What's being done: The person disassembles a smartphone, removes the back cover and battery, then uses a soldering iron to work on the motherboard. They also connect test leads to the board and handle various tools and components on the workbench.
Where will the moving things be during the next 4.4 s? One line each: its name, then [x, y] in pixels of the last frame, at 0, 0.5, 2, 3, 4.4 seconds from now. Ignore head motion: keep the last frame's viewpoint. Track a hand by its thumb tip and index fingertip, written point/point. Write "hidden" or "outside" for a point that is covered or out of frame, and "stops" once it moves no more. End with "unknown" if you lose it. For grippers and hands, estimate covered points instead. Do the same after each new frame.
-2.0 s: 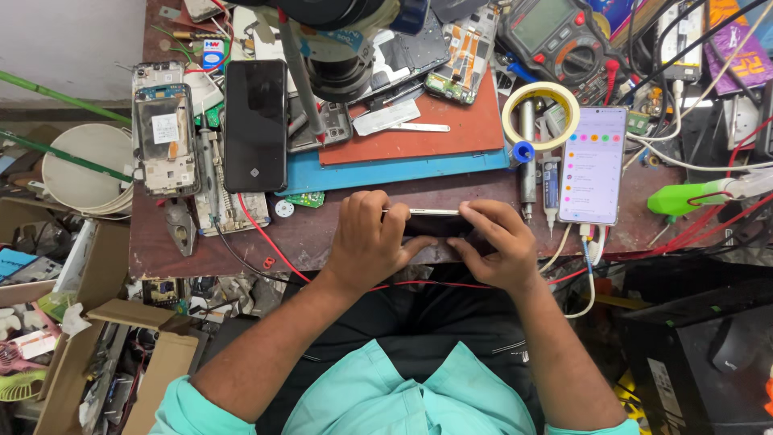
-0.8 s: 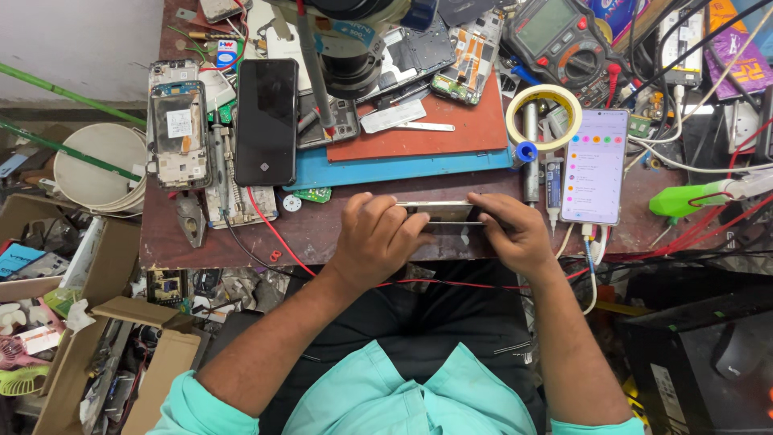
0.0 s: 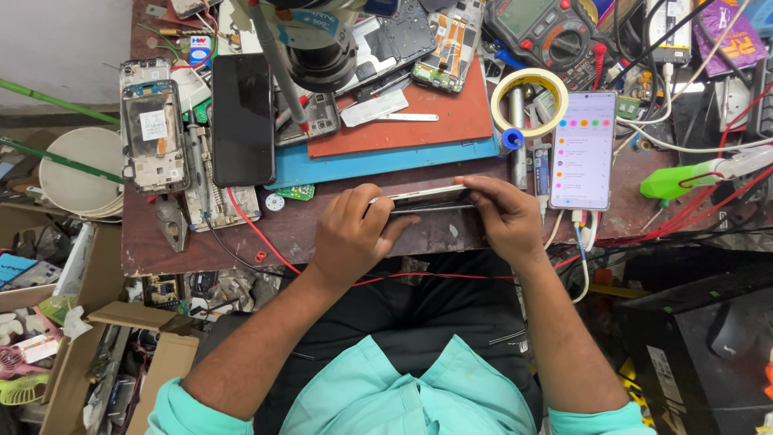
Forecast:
metal tweezers: [406, 117] [398, 116] [463, 227] [472, 203] [478, 177]
right hand: [476, 195]/[466, 181] [400, 133]/[406, 111] [444, 224]/[492, 227] [458, 205]/[498, 195] [464, 188]/[463, 179]

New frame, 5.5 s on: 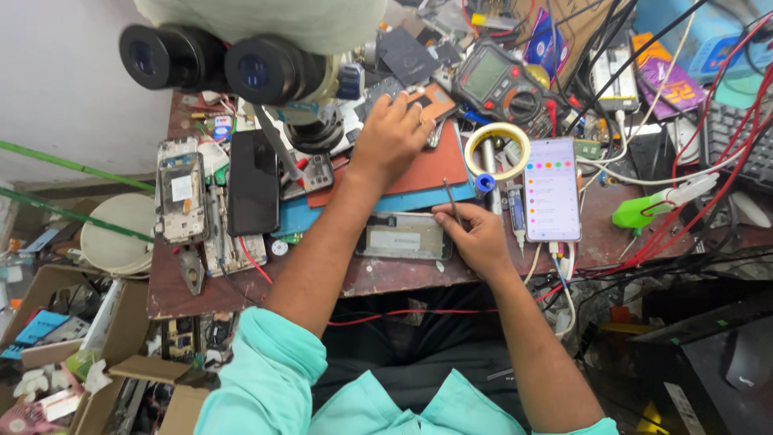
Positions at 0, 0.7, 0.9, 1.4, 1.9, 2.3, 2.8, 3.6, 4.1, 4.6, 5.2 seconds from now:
smartphone body with exposed metal frame: [405, 237] [401, 237] [399, 236] [399, 241] [402, 228] [397, 225] [392, 221] [394, 225] [403, 237] [400, 234] [400, 252]
metal tweezers: [453, 203] [515, 194] [455, 190] [393, 165] [401, 164] stops
left hand: [424, 132]/[429, 116] [398, 270]/[388, 219] [396, 268]/[387, 235] [394, 275]/[382, 250] [394, 250]/[377, 245] [392, 246]/[376, 239] [383, 235]/[365, 234] [390, 245]/[369, 242] [386, 260]/[379, 252] [396, 275]/[379, 280] [360, 218]/[391, 232]
right hand: [440, 217]/[437, 210] [501, 194]/[483, 189] [462, 206]/[457, 187] [414, 170]/[404, 161] [421, 266]/[429, 258] [459, 245]/[464, 238] [454, 225]/[466, 226] [462, 210]/[472, 211] [422, 156]/[435, 155] [429, 232]/[421, 225] [402, 231]/[414, 216]

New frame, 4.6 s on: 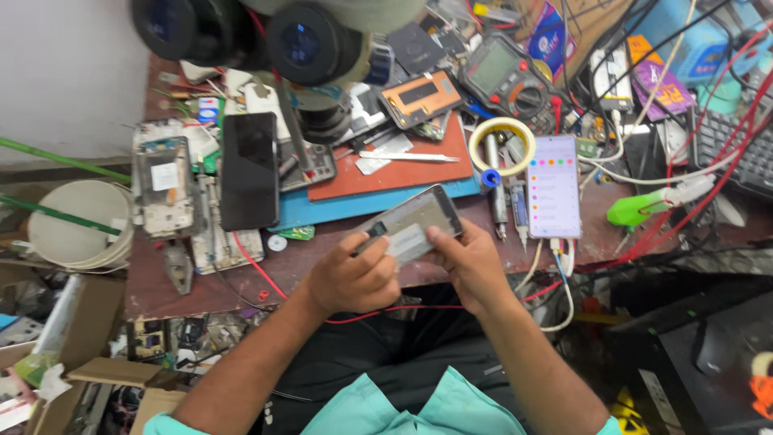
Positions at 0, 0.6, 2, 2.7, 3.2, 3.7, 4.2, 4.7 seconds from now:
smartphone body with exposed metal frame: [408, 230] [408, 248] [393, 258] [388, 261] [386, 253] [388, 261] [382, 271] [385, 276]
left hand: [406, 272]/[389, 278] [367, 212]/[396, 227] [360, 205]/[373, 232] [364, 204]/[373, 229] [332, 210]/[386, 188] [346, 217]/[399, 206] [346, 251]/[404, 213] [362, 250]/[421, 222]
right hand: [437, 228]/[426, 220] [412, 227]/[422, 212] [381, 263]/[426, 265] [381, 265]/[411, 255] [393, 243]/[388, 250] [398, 256]/[392, 264] [395, 272]/[440, 255] [389, 272]/[394, 277]

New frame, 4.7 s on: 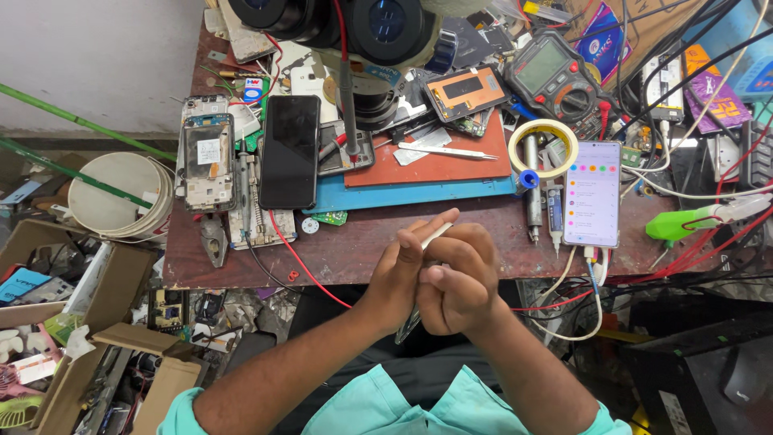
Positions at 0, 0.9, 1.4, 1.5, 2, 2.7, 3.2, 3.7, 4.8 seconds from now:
smartphone body with exposed metal frame: [423, 266] [411, 269] [473, 207] [484, 202] [422, 232] [420, 241] [411, 246] [425, 237] [506, 206]
left hand: [404, 237]/[458, 216] [370, 206]/[429, 196] [407, 206]/[433, 206] [420, 215]/[439, 223] [381, 193]/[391, 203] [397, 198]/[407, 228] [397, 196]/[399, 231] [382, 194]/[410, 207] [436, 240]/[447, 236]
right hand: [427, 262]/[438, 266] [463, 257]/[492, 239] [467, 216]/[464, 204] [482, 207]/[483, 194] [428, 248]/[434, 238] [409, 251]/[439, 253] [403, 257]/[427, 246] [420, 238]/[433, 230] [513, 211]/[529, 182]

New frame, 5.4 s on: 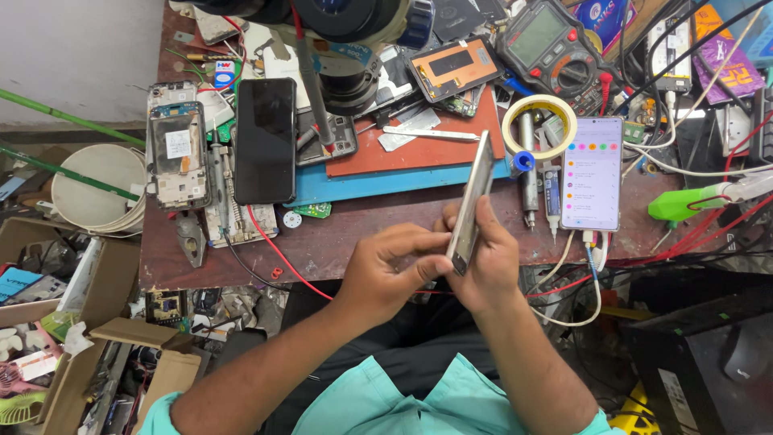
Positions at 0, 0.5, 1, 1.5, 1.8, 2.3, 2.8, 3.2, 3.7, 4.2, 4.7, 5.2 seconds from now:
smartphone body with exposed metal frame: [471, 202] [433, 194] [417, 234] [417, 232] [414, 232] [415, 247] [413, 235] [435, 212] [445, 219] [444, 225] [438, 224] [436, 218]
left hand: [447, 271]/[450, 241] [383, 203]/[390, 182] [366, 186]/[405, 192] [364, 182]/[399, 196] [364, 181]/[397, 196] [393, 198]/[403, 224] [380, 187]/[403, 215] [357, 182]/[392, 197] [377, 190]/[413, 205] [375, 189]/[408, 206] [375, 189]/[407, 208] [373, 186]/[404, 202]
right hand: [493, 197]/[463, 204] [427, 221]/[409, 236] [419, 235]/[414, 215] [421, 235]/[417, 222] [418, 238]/[413, 225] [417, 255]/[428, 242] [415, 240]/[429, 218] [449, 212]/[449, 203] [458, 226]/[459, 206] [451, 228]/[455, 218] [448, 229]/[451, 218] [444, 216]/[448, 199]

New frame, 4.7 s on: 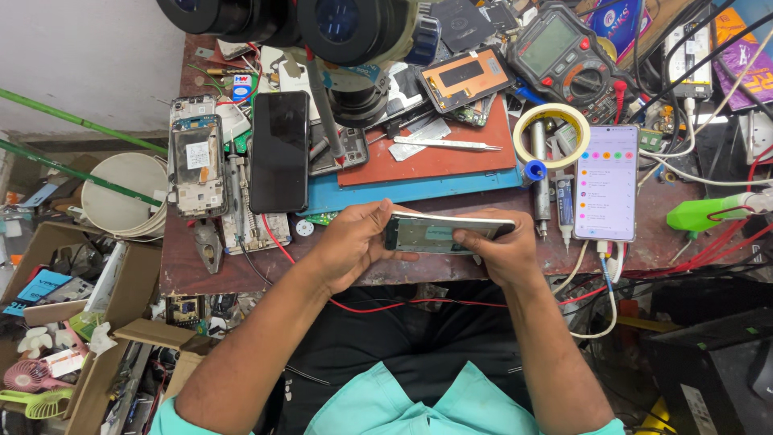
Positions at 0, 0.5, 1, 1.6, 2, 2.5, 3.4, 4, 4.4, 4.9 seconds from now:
smartphone body with exposed metal frame: [448, 233] [445, 227] [433, 218] [432, 215] [435, 216] [429, 219] [423, 224] [428, 221] stops
metal tweezers: [447, 144] [447, 144] [445, 147] [505, 241] [490, 233] [497, 207] [483, 175] [518, 159] [457, 141] [460, 141]
left hand: [385, 198]/[416, 217] [383, 196]/[414, 211] [382, 192]/[410, 205] [394, 201]/[407, 205] [397, 204]/[408, 204] [407, 214]/[415, 212] [412, 213]/[422, 212] [377, 189]/[400, 203] [370, 189]/[396, 207] [354, 181]/[406, 201]
right hand: [458, 238]/[462, 227] [454, 225]/[458, 207] [468, 153]/[476, 146] [456, 229]/[480, 220] [445, 223]/[467, 218] [449, 215]/[472, 203] [448, 200]/[463, 181] [507, 179]/[510, 168] [469, 155]/[477, 133] [431, 268]/[439, 185]

